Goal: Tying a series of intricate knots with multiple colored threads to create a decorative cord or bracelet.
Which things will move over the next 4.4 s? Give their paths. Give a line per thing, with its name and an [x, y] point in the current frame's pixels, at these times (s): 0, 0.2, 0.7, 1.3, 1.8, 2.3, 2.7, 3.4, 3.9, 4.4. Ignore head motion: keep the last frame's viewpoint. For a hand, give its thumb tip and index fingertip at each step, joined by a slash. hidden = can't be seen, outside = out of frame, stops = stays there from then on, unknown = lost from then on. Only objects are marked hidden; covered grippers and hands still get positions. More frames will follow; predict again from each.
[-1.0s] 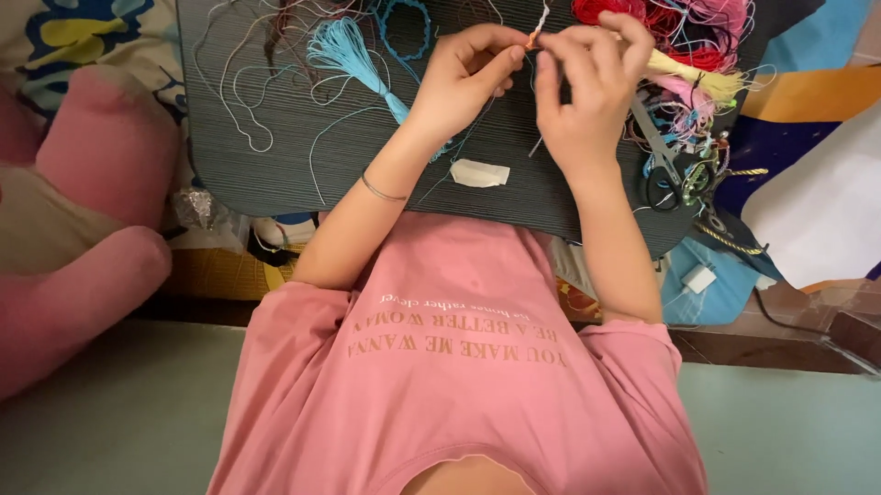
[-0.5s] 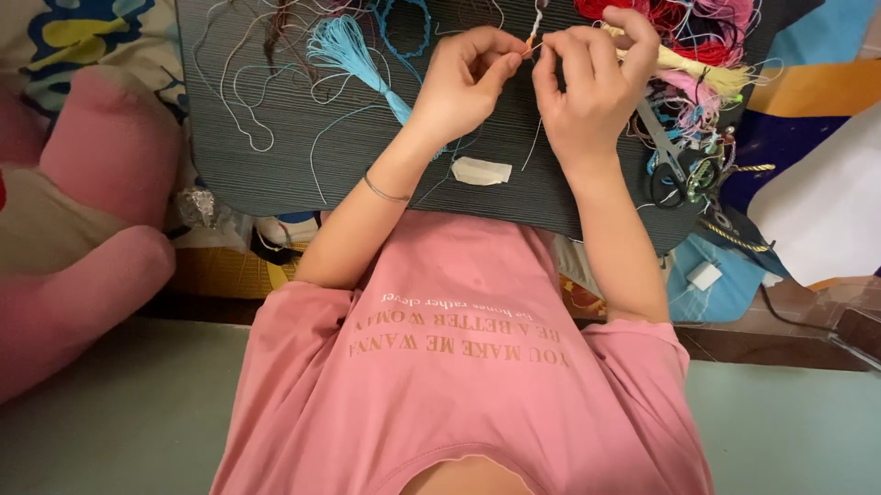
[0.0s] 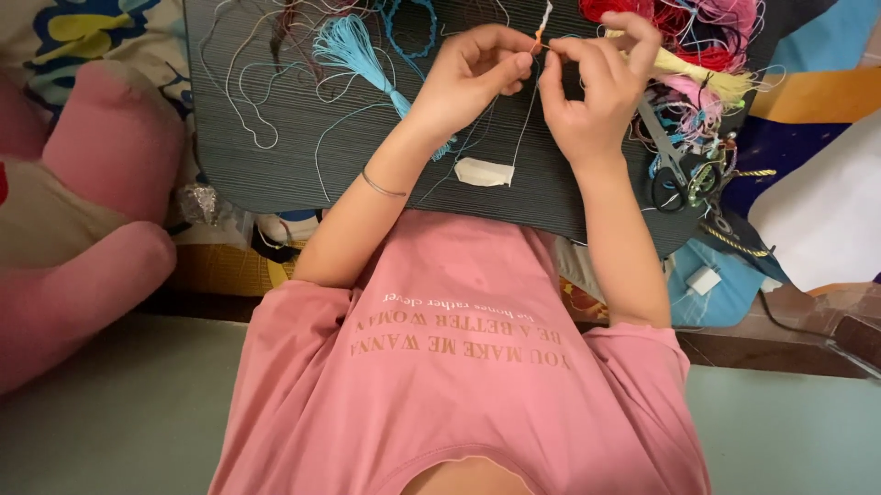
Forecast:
left hand: [530, 59]/[537, 54] [526, 58]/[529, 59] [518, 50]/[525, 59] [520, 52]/[525, 63] [521, 52]/[519, 62] [523, 61]/[522, 68] [524, 62]/[525, 70] [519, 56]/[520, 66] [527, 67]/[539, 61] [516, 48]/[525, 50]
right hand: [556, 49]/[554, 50] [547, 52]/[546, 52] [545, 55]/[551, 38] [537, 57]/[538, 57] [532, 67]/[537, 47] [516, 79]/[530, 50] [517, 74]/[524, 77] [530, 75]/[528, 81] [521, 87]/[526, 99] [524, 87]/[525, 98]

